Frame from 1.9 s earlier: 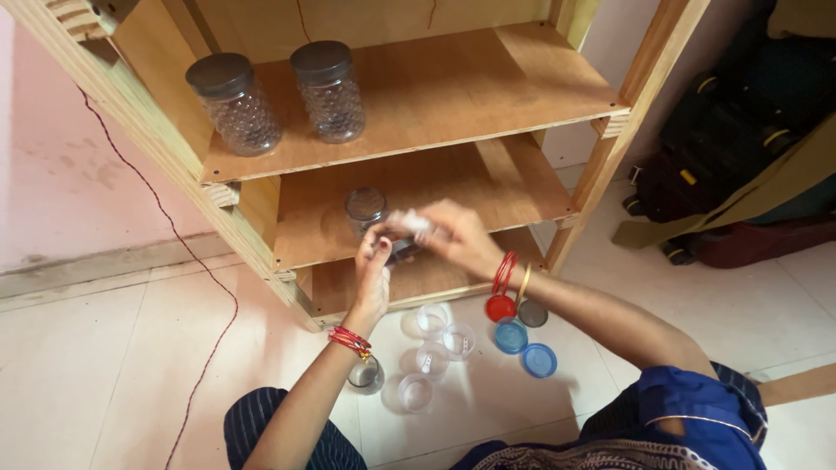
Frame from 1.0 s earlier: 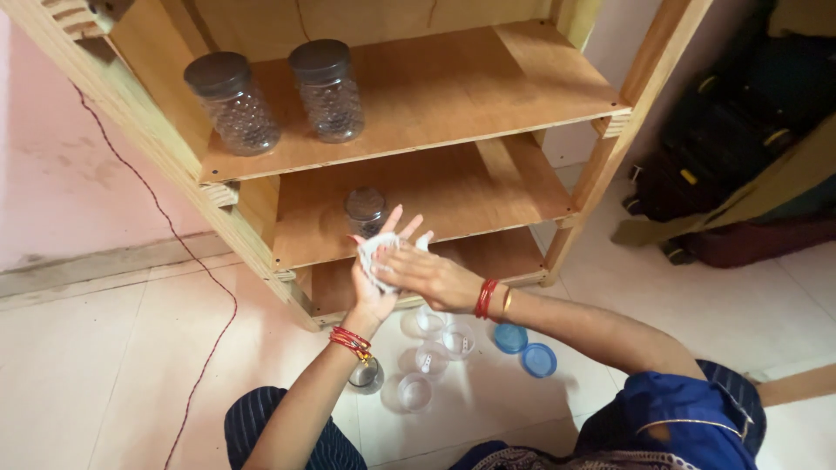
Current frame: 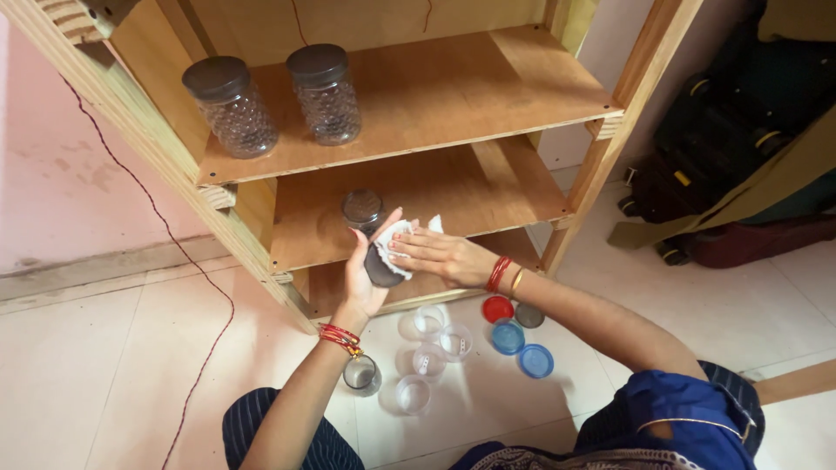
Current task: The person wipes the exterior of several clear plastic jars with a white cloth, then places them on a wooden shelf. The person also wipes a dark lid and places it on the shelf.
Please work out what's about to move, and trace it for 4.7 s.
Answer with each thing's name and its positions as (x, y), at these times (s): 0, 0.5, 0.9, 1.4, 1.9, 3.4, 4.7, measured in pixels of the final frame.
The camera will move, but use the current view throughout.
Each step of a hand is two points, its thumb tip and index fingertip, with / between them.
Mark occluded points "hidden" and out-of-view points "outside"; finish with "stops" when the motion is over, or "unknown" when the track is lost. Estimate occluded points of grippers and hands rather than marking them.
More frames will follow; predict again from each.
dark grey jar lid: (384, 262) (382, 256) (388, 259) (386, 253) (382, 254) (394, 243) (381, 250)
white cloth: (395, 245) (400, 248) (386, 275) (381, 263) (399, 241) (411, 229) (395, 264)
left hand: (354, 228)/(399, 213) (346, 225)/(396, 213) (347, 227)/(411, 221) (339, 230)/(401, 215) (355, 240)/(376, 217) (376, 231)/(392, 223) (343, 234)/(378, 227)
right hand: (433, 272)/(395, 256) (438, 265)/(399, 261) (419, 298)/(390, 293) (413, 293)/(377, 281) (410, 256)/(397, 234) (423, 242)/(402, 214) (415, 278)/(384, 262)

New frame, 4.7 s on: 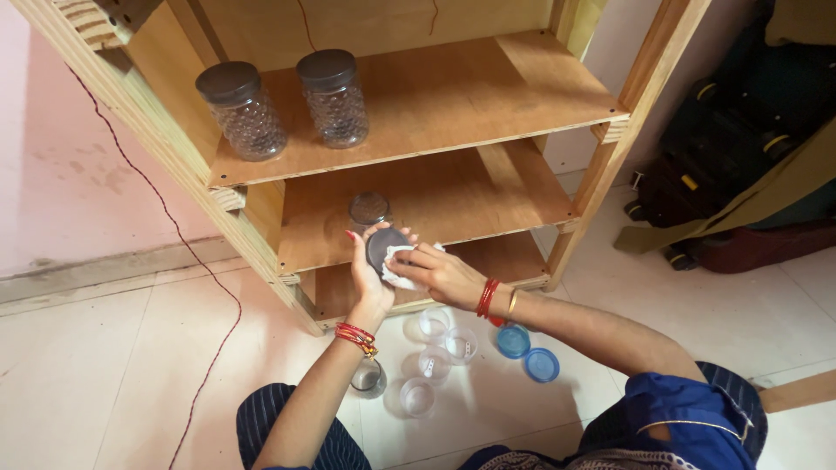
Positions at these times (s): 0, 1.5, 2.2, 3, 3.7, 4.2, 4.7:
dark grey jar lid: (387, 252) (396, 253) (391, 247) (396, 248) (421, 245) (425, 239) (424, 227)
white cloth: (401, 265) (404, 253) (405, 261) (429, 236) (434, 235) (439, 231) (441, 219)
clear textured plastic jar: (370, 214) (370, 214) (370, 214) (370, 214) (370, 214) (370, 221) (392, 226)
left hand: (350, 236)/(384, 229) (369, 223)/(414, 218) (366, 224)/(405, 222) (372, 223)/(408, 221) (373, 220)/(392, 227) (388, 228)/(340, 199) (410, 243)/(382, 200)
right hand: (420, 279)/(390, 264) (430, 273)/(393, 263) (428, 280)/(398, 271) (437, 241)/(423, 230) (416, 275)/(419, 218) (418, 267)/(426, 212) (425, 260)/(419, 198)

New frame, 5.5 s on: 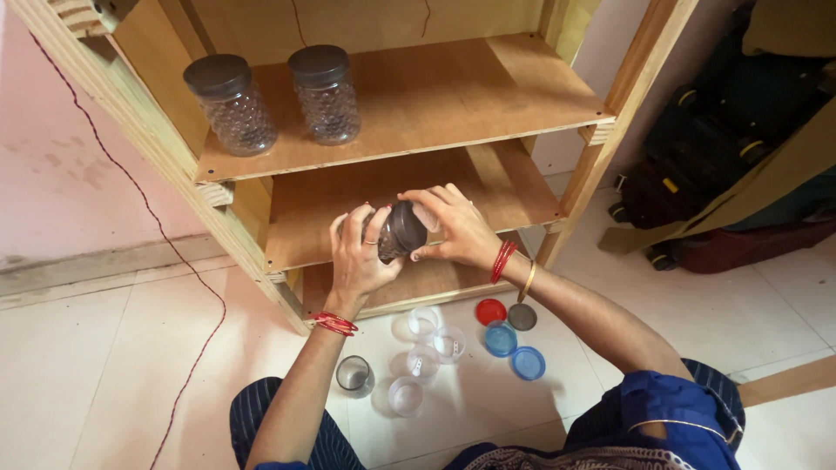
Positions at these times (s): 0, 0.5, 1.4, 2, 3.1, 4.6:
dark grey jar lid: (409, 228) (425, 194) (450, 126) stops
white cloth: (428, 217) (444, 187) (423, 194) (417, 231) (429, 256) (439, 223)
clear textured plastic jar: (388, 235) (381, 223) (391, 230) (395, 234) (394, 282) (407, 238)
left hand: (403, 253)/(386, 208) (402, 237)/(365, 191) (415, 246)/(386, 196) (406, 245)/(389, 207) (367, 250)/(428, 269) (361, 228)/(421, 254)
right hand: (416, 259)/(404, 196) (429, 232)/(419, 163) (415, 216)/(421, 165) (413, 226)/(403, 225) (426, 273)/(420, 270) (433, 242)/(431, 221)

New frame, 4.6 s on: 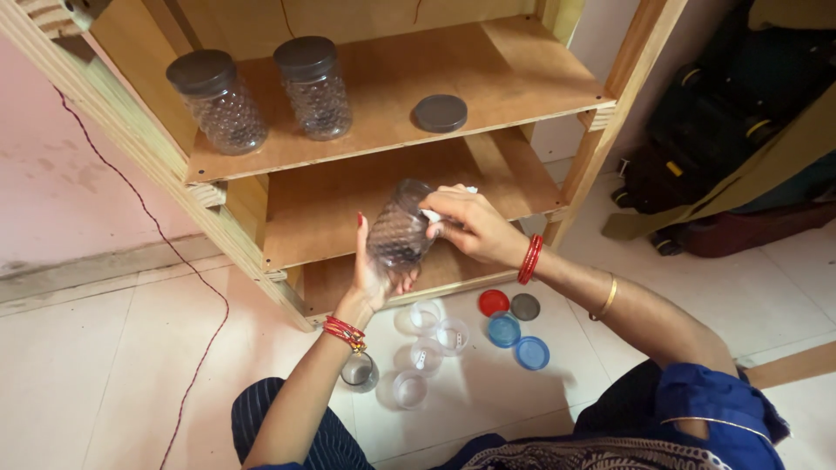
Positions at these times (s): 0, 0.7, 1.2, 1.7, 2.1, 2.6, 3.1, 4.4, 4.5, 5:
dark grey jar lid: (440, 112) (440, 112) (440, 112) (440, 112) (440, 112) (440, 112) (439, 108) (418, 210) stops
white cloth: (432, 211) (445, 190) (433, 205) (450, 182) (436, 190) (450, 157) (539, 73) (461, 186) stops
clear textured plastic jar: (401, 228) (415, 212) (404, 223) (419, 208) (406, 209) (377, 212) (388, 215) (385, 222) stops
left hand: (354, 220)/(416, 244) (417, 244)/(390, 207) (359, 214)/(418, 230) (436, 263)/(390, 212) (383, 228)/(393, 208) (336, 214)/(386, 220) (343, 214)/(376, 215) (332, 220)/(346, 207) (335, 223)/(357, 212) (340, 221)/(362, 212)
right hand: (427, 231)/(424, 210) (434, 197)/(432, 196) (424, 225)/(422, 203) (438, 190)/(438, 187) (425, 205)/(426, 193) (465, 157)/(435, 149) (434, 139)/(444, 65) (430, 251)/(410, 181) stops

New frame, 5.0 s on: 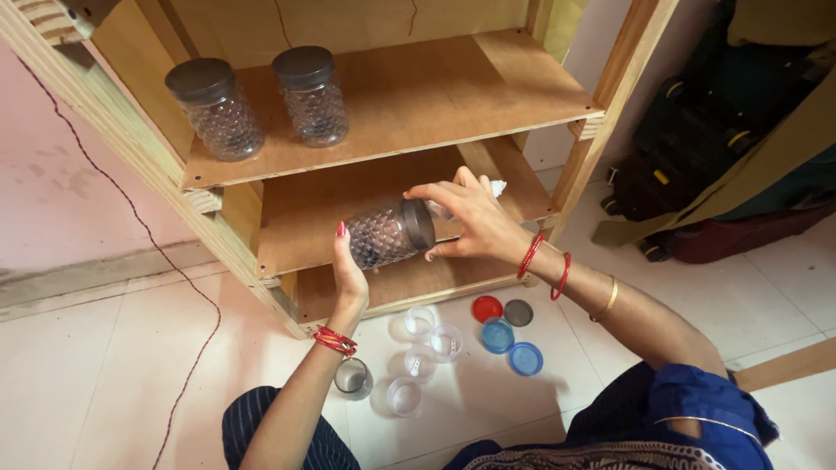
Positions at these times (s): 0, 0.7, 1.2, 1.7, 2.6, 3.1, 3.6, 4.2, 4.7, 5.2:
dark grey jar lid: (419, 225) (419, 230) (417, 234) (416, 240) (417, 259) (417, 247) stops
white cloth: (460, 201) (457, 207) (452, 213) (441, 229) (460, 222) (443, 240) (442, 239) (436, 238) (433, 242) (463, 210)
clear textured plastic jar: (384, 235) (385, 241) (383, 244) (382, 250) (386, 261) (384, 253) (386, 249) (381, 250) (375, 251) (388, 251)
left hand: (337, 231)/(359, 223) (339, 236)/(348, 224) (337, 239)/(353, 229) (340, 239)/(364, 237) (351, 239)/(375, 247) (338, 247)/(348, 236) (341, 243)/(350, 231) (348, 265)/(350, 226) (339, 265)/(352, 231) (351, 230)/(381, 249)
right hand: (430, 263)/(411, 197) (432, 267)/(410, 203) (432, 272)/(408, 204) (430, 278)/(407, 209) (427, 290)/(413, 228) (417, 277)/(424, 222) (418, 275)/(418, 215) (415, 267)/(407, 216) (407, 279)/(406, 212) (430, 271)/(397, 238)

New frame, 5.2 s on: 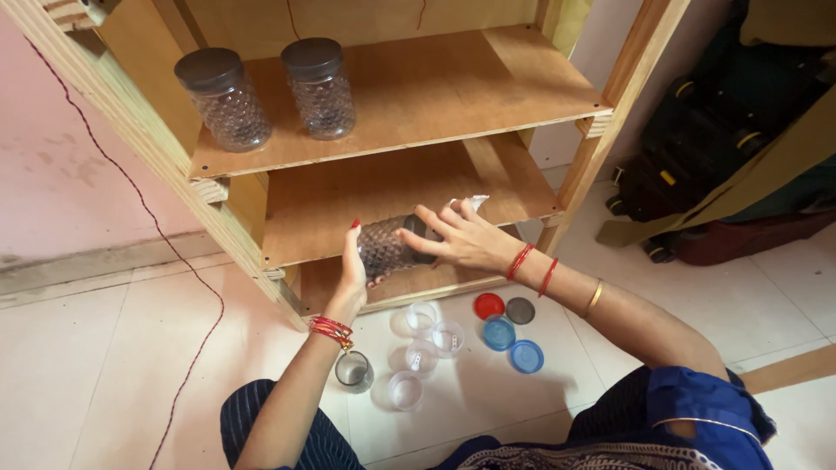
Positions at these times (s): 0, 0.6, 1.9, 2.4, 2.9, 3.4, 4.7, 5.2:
dark grey jar lid: (421, 238) (427, 231) (422, 224) (418, 224) (419, 224) (418, 230) (422, 227) (418, 221)
white cloth: (468, 205) (450, 229) (443, 252) (443, 221) (443, 222) (445, 226) (447, 229) (446, 234)
left hand: (355, 223)/(384, 243) (346, 231)/(366, 221) (339, 233)/(357, 223) (338, 231)/(357, 229) (340, 235)/(360, 233) (340, 237)/(362, 231) (345, 234)/(371, 230) (339, 233)/(362, 229)
right hand: (432, 266)/(401, 232) (418, 249)/(423, 205) (426, 218)/(428, 217) (423, 252)/(413, 192) (426, 259)/(414, 193) (428, 267)/(412, 196) (430, 255)/(420, 195) (422, 245)/(419, 192)

